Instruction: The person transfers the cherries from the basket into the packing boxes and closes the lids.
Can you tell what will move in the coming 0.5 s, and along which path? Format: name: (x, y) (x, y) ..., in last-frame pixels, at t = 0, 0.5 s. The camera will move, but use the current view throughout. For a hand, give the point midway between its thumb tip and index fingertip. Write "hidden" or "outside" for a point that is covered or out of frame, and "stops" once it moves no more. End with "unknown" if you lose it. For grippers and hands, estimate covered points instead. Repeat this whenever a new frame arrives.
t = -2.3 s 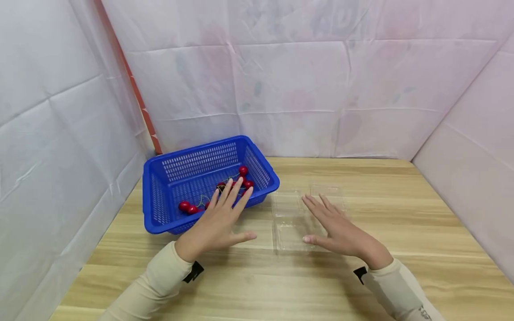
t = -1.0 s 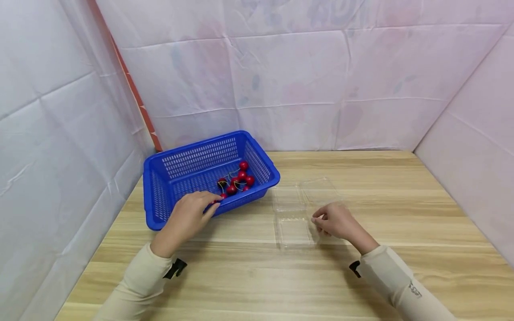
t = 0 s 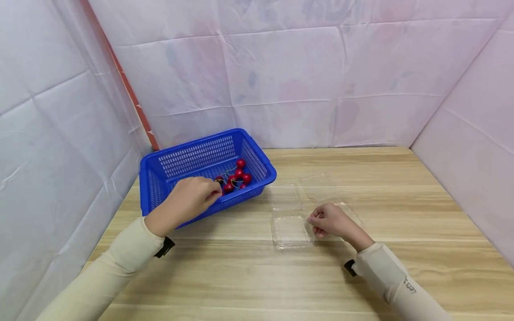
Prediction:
left hand: (226, 198) (233, 158)

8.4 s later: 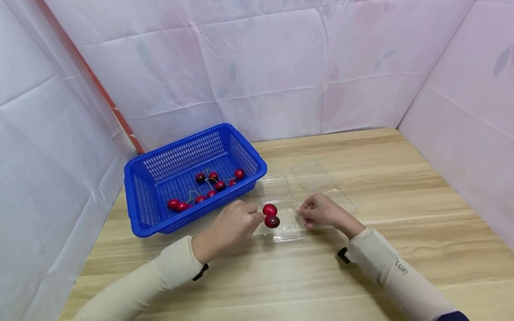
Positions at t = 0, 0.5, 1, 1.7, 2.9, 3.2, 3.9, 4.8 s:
pair of red cherries on a stem: (271, 216) (282, 222) (290, 225) stops
left hand: (265, 223) (278, 228) (286, 230) (290, 232) (297, 226) (292, 232) (284, 237) (220, 177)

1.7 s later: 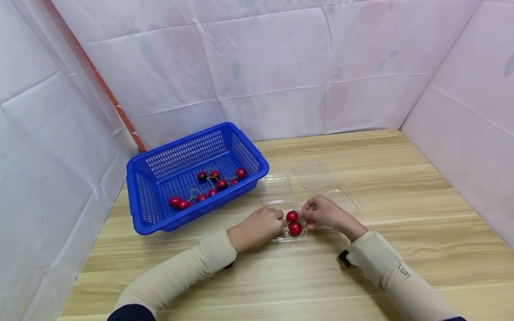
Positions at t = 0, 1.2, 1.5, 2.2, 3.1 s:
left hand: (292, 231) (298, 226) (294, 232) (286, 237) (223, 176)

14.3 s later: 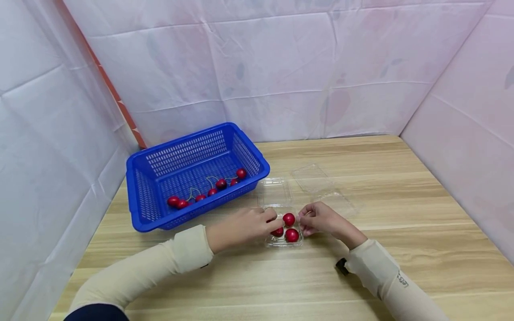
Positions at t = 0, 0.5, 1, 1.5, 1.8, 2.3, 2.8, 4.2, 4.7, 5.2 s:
left hand: (280, 231) (286, 236) (286, 237) (288, 239) (286, 237) (289, 255) (291, 255) (270, 254) (257, 236) unknown

